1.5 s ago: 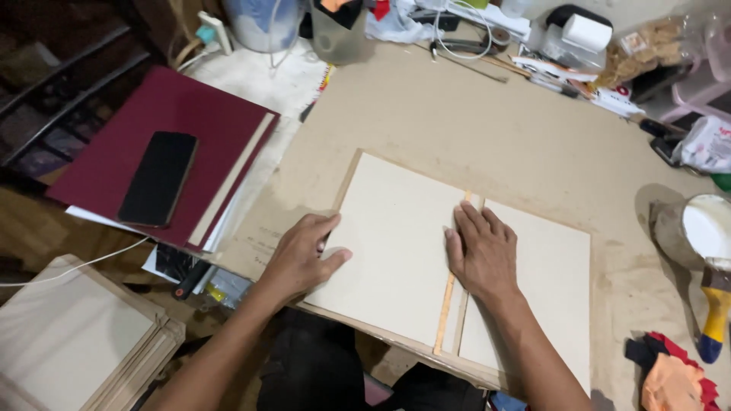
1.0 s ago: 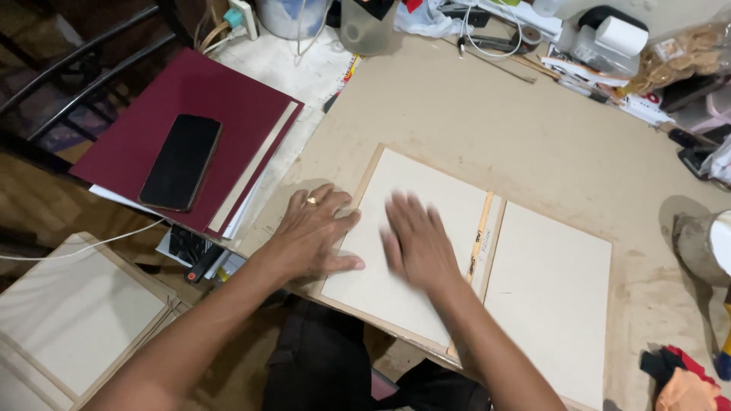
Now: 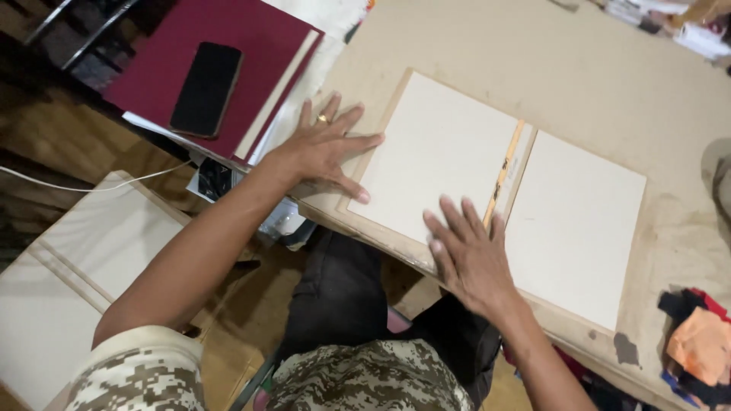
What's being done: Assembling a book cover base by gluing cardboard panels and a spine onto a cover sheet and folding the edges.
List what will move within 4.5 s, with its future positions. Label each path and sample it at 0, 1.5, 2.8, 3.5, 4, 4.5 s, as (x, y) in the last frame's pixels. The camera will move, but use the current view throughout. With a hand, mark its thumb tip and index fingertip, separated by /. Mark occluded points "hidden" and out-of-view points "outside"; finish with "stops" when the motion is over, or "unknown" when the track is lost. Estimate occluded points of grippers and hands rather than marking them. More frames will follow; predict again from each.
maroon book cover with cardboard panels: (503, 196) (503, 196) (503, 196) (475, 240) (488, 230) (482, 194)
thin wooden spacer stick: (497, 192) (498, 206) (547, 83) stops
bundle of orange, red and black rags: (699, 345) (699, 345) (699, 345) (699, 345) (699, 345) (692, 324)
left hand: (366, 208)/(381, 144) (514, 140)/(512, 122) (509, 132)/(512, 122) (317, 245)/(345, 222) unknown
right hand: (432, 246)/(422, 219) (546, 111)/(547, 107) (485, 268)/(487, 253) (557, 388)/(574, 337) outside (700, 286)/outside

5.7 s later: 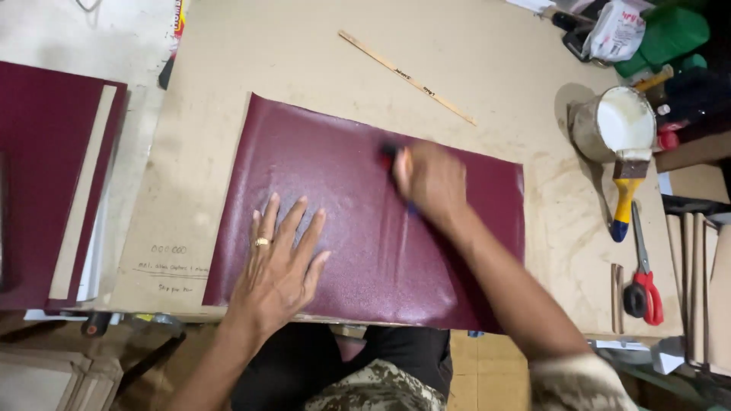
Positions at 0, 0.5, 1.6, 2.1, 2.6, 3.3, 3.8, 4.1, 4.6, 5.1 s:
bundle of orange, red and black rags: (402, 171) (366, 260) (504, 283) (494, 162) (402, 140) (308, 280) (290, 218) (257, 292) (231, 289) (233, 294)
left hand: (324, 254)/(322, 217) (305, 254)/(308, 206) (311, 244)/(311, 210) (322, 257)/(298, 210) (260, 271)/(234, 240) (208, 299)/(126, 286) (194, 299)/(104, 293) (182, 303)/(108, 289) (186, 309)/(110, 287) (194, 310)/(117, 291)
right hand: (399, 157)/(414, 170) (362, 259)/(345, 246) (514, 272)/(521, 282) (509, 151)/(506, 165) (403, 125)/(411, 134) (286, 280)/(302, 277) (284, 224)/(287, 224) (241, 298)/(249, 288) (197, 295)/(214, 285) (233, 293)/(229, 302)

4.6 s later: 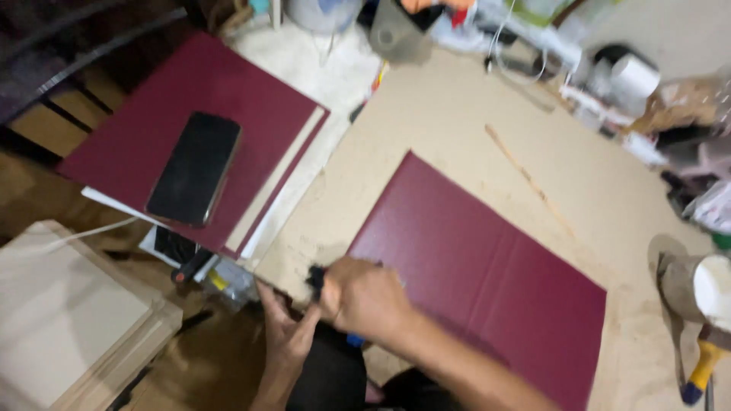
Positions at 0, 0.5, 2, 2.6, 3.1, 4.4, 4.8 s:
bundle of orange, red and black rags: (331, 292) (324, 298) (479, 398) (485, 203) (448, 379) (432, 358) (317, 285)
left hand: (321, 295)/(267, 252) (319, 298)/(266, 257) (326, 291)/(268, 268) (321, 298)/(272, 264) (318, 294)/(254, 272) (328, 287)/(281, 252) (263, 275)/(278, 252)
right hand: (325, 287)/(335, 284) (339, 297)/(334, 303) (481, 401)/(488, 404) (492, 190)/(495, 201) (444, 388)/(454, 387) (422, 359)/(436, 360) (302, 286)/(319, 288)

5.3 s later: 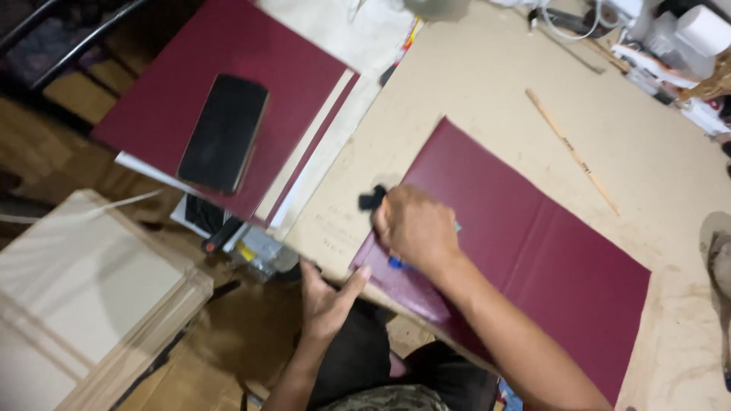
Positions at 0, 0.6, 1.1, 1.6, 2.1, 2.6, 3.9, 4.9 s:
bundle of orange, red and black rags: (386, 217) (498, 168) (630, 282) outside (673, 390) stops
short brown wooden folding tool: outside outside outside outside outside outside (568, 203) (641, 274)
left hand: (365, 269)/(320, 234) (357, 262)/(320, 231) (349, 264)/(323, 229) (338, 264)/(321, 240) (327, 260)/(287, 250) (415, 295)/(410, 264) (406, 228)/(397, 206) (399, 233)/(394, 216)
right hand: (381, 199)/(396, 214) (506, 152)/(508, 167) (646, 272)/(645, 288) outside outside outside (582, 214)/(574, 193) (630, 309)/(624, 293)

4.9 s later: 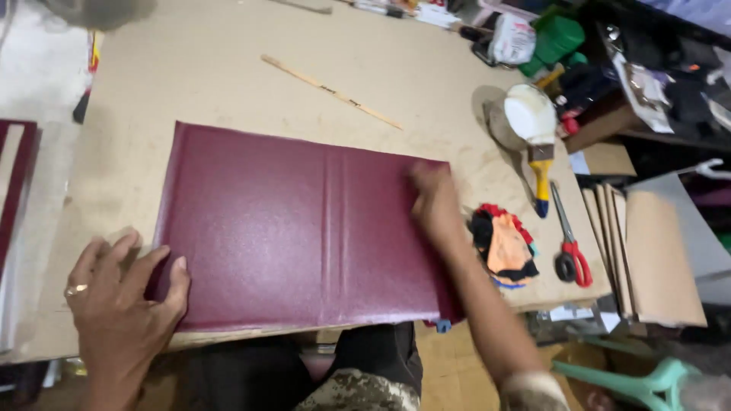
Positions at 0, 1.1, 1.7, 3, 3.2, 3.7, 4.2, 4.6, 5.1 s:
short brown wooden folding tool: (418, 174) (433, 163) (468, 281) (415, 202) (337, 276) (281, 315) (263, 190) (265, 206) (238, 247)
left hand: (182, 262)/(160, 250) (182, 253)/(167, 245) (305, 297)/(305, 280) (303, 298)/(278, 251) (208, 311)/(159, 265) (195, 326)/(158, 301) (196, 329)/(170, 313) (187, 343)/(171, 315) (183, 344)/(167, 313)
right hand: (429, 205)/(417, 196) (439, 169)/(426, 164) (481, 292)/(463, 273) (411, 206)/(409, 211) (347, 276)/(330, 270) (296, 257)/(282, 252) (255, 178)/(273, 214) (286, 214)/(258, 202) (249, 254)/(233, 251)

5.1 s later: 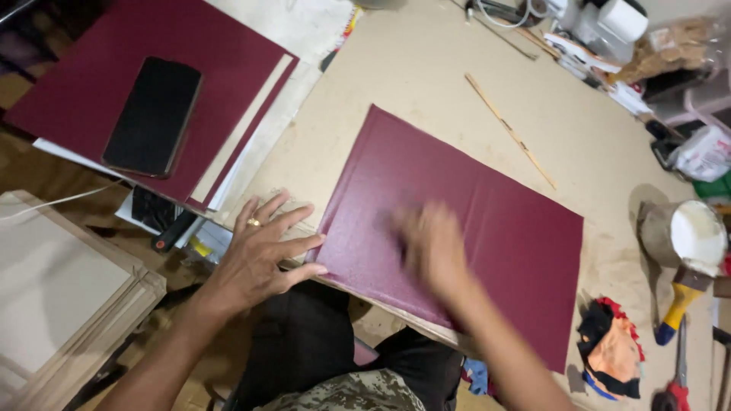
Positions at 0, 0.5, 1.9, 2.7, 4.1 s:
short brown wooden folding tool: (400, 221) (395, 200) (383, 103) (336, 232) (396, 199)
left hand: (319, 274)/(322, 243) (319, 277)/(324, 240) (329, 271)/(311, 201) stops
right hand: (411, 231)/(394, 222) (409, 209)/(393, 188) (402, 111)/(388, 101) (350, 233)/(347, 229) (405, 208)/(394, 206)

